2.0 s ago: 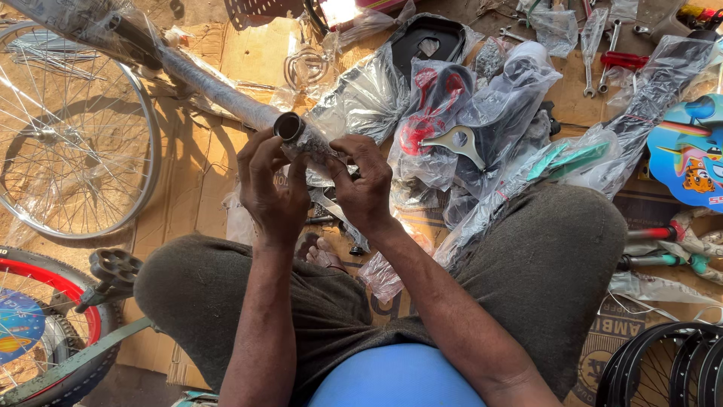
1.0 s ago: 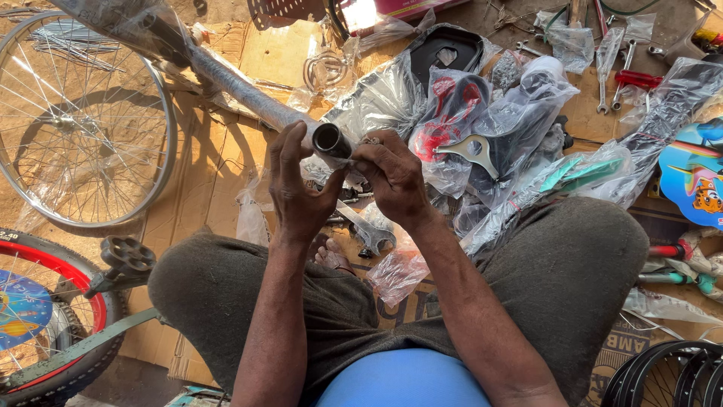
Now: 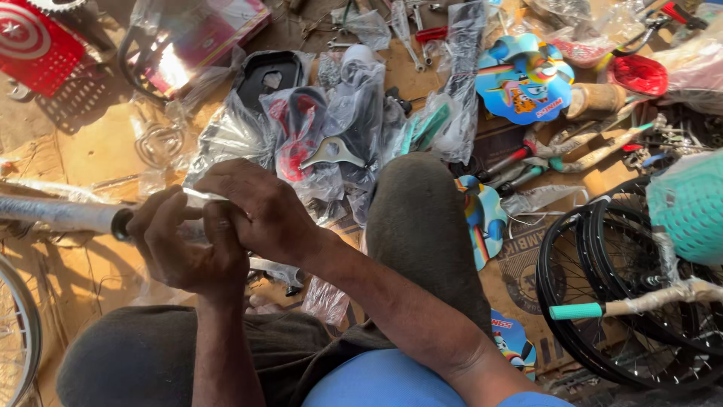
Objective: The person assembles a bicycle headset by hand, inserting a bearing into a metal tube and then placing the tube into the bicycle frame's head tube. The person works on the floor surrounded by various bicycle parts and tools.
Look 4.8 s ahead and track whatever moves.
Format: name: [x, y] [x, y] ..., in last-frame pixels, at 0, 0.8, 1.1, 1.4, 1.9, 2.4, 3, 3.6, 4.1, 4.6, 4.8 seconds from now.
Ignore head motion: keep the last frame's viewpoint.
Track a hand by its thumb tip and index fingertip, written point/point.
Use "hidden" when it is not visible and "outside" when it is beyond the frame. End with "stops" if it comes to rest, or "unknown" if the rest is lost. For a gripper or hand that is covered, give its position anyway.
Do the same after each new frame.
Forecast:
teal bicycle fork with wrapped legs: [554, 166] [554, 166] [554, 166] [554, 166] [554, 166] [554, 166] [554, 166] [569, 153] [669, 137] [581, 103] [461, 135]
small black headset locknut: hidden hidden hidden hidden hidden hidden hidden hidden hidden [672, 251] [641, 248]
dark threaded headset bearing cup: hidden hidden hidden hidden hidden hidden hidden hidden hidden [665, 238] [627, 236]
left hand: [200, 199]/[178, 199] [305, 70]/[299, 74] [321, 64]/[315, 68] [330, 65]/[325, 68] [326, 73]/[319, 75] [278, 85]/[278, 80] [327, 126]/[317, 128] [324, 123]/[317, 125] [316, 134]/[310, 133] [359, 183]/[353, 136] [389, 171]/[394, 111]
right hand: [216, 205]/[199, 185] [282, 113]/[281, 108] [325, 58]/[321, 54] unknown

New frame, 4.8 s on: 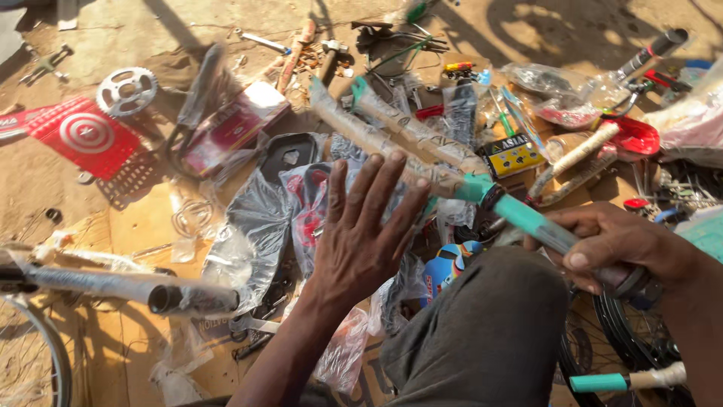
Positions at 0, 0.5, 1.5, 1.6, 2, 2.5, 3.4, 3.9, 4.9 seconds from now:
teal bicycle fork with wrapped legs: [474, 189] [406, 219] [296, 219] [295, 220] [291, 226] [279, 246] [274, 251] [272, 254] [327, 309]
small black headset locknut: [644, 294] [622, 218] hidden hidden hidden [94, 114] [103, 110] [103, 110] [315, 219]
dark threaded headset bearing cup: [630, 283] [601, 217] [181, 69] [175, 72] [151, 94] [117, 125] [129, 119] [128, 121] [320, 233]
left hand: [415, 225]/[420, 180] [388, 225]/[366, 222] [283, 195]/[303, 169] [277, 198]/[304, 175] [261, 205]/[292, 181] [243, 227]/[288, 189] [237, 231]/[282, 200] [234, 236]/[287, 200] [347, 251]/[342, 268]
right hand: [580, 254]/[540, 243] [465, 204]/[452, 177] [320, 282]/[328, 215] [312, 286]/[326, 216] [295, 297]/[318, 225] [289, 319]/[308, 245] [286, 330]/[305, 249] [282, 331]/[302, 253] [370, 328]/[352, 305]

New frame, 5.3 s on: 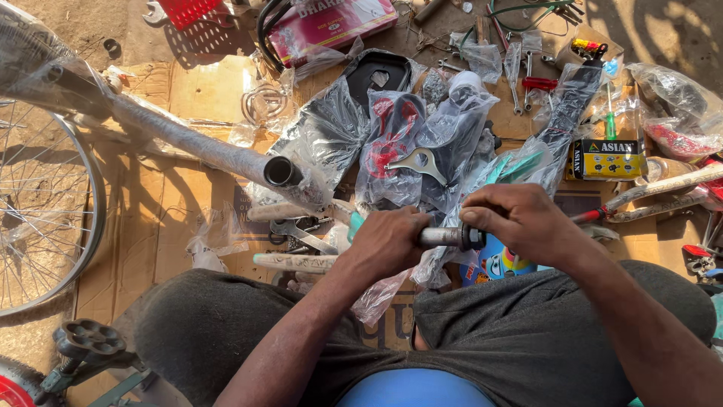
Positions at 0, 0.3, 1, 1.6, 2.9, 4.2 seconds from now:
teal bicycle fork with wrapped legs: [359, 230] [324, 219] [311, 218] stops
small black headset locknut: [477, 237] [418, 221] [399, 220] [387, 221] [349, 307] [349, 307]
dark threaded headset bearing cup: [464, 236] [408, 220] [388, 220] stops
left hand: [427, 239]/[420, 234] [379, 214]/[376, 219] [380, 223]/[381, 217] [377, 217]/[381, 210] [374, 220]/[381, 214] [374, 222]/[376, 215]
right hand: [473, 219]/[468, 213] [413, 214]/[415, 223] [398, 218]/[401, 212] [390, 222]/[394, 228] [385, 223]/[391, 221] [385, 225]/[388, 227]

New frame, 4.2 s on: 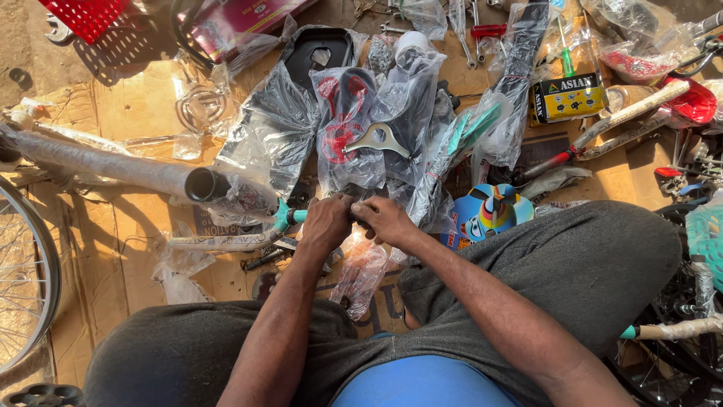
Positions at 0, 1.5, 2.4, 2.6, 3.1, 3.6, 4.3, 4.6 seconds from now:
left hand: [349, 213]/[350, 206] [343, 210]/[346, 187] [351, 210]/[348, 194] stops
right hand: [360, 214]/[364, 216] [349, 214]/[349, 200] [357, 209]/[359, 211] [361, 205]/[362, 196] [363, 202]/[365, 214] [357, 218]/[352, 199] stops

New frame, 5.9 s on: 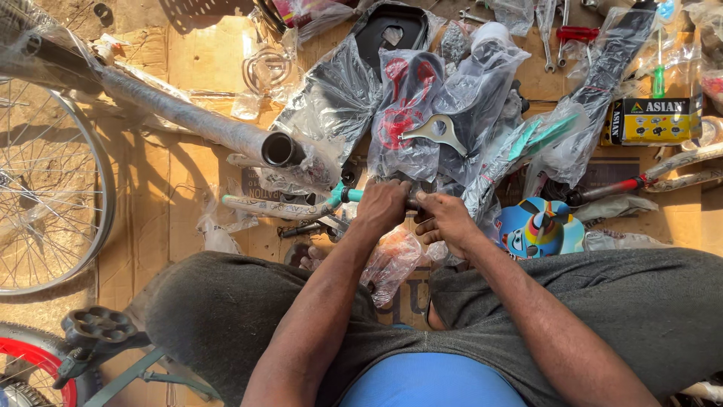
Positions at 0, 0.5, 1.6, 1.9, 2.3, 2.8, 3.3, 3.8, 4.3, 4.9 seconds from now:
teal bicycle fork with wrapped legs: [339, 194] [341, 195] [337, 195] [338, 186] [332, 190] [319, 199] [298, 204] [289, 205] stops
dark threaded headset bearing cup: [415, 200] [416, 200] [420, 202] [414, 197] [406, 200] [396, 206] [378, 209] [370, 212] stops
left hand: [402, 199]/[404, 192] [403, 201]/[403, 195] [405, 198]/[406, 195] [404, 194]/[403, 196] [398, 195]/[398, 197] [391, 194]/[389, 199] [364, 201]/[366, 207] [356, 203]/[355, 210] stops
right hand: [418, 195]/[414, 207] [425, 202]/[429, 188] [423, 192]/[419, 204] [420, 199]/[424, 183] [416, 194]/[410, 191] [393, 221]/[392, 195] [378, 207]/[376, 204] [365, 226]/[367, 205] [366, 214]/[369, 206] [376, 207]/[382, 200]

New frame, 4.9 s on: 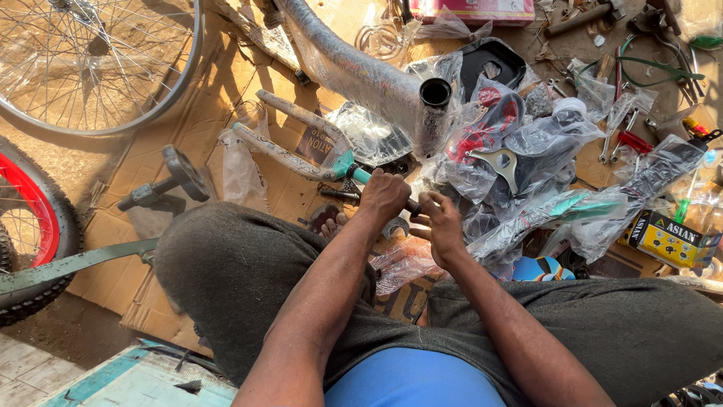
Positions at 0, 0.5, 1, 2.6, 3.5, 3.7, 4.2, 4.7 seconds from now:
teal bicycle fork with wrapped legs: [345, 166] [345, 166] [344, 167] [315, 246] outside outside [6, 373] outside
dark threaded headset bearing cup: [417, 209] [413, 209] [417, 210] [424, 200] [419, 188] stops
left hand: [399, 194]/[393, 200] [402, 194]/[393, 199] [402, 194]/[393, 200] [319, 106]/[296, 84] unknown
right hand: [425, 202]/[428, 201] [412, 202]/[407, 207] [422, 198]/[412, 210] [413, 211]/[419, 188] [407, 199]/[414, 179] stops

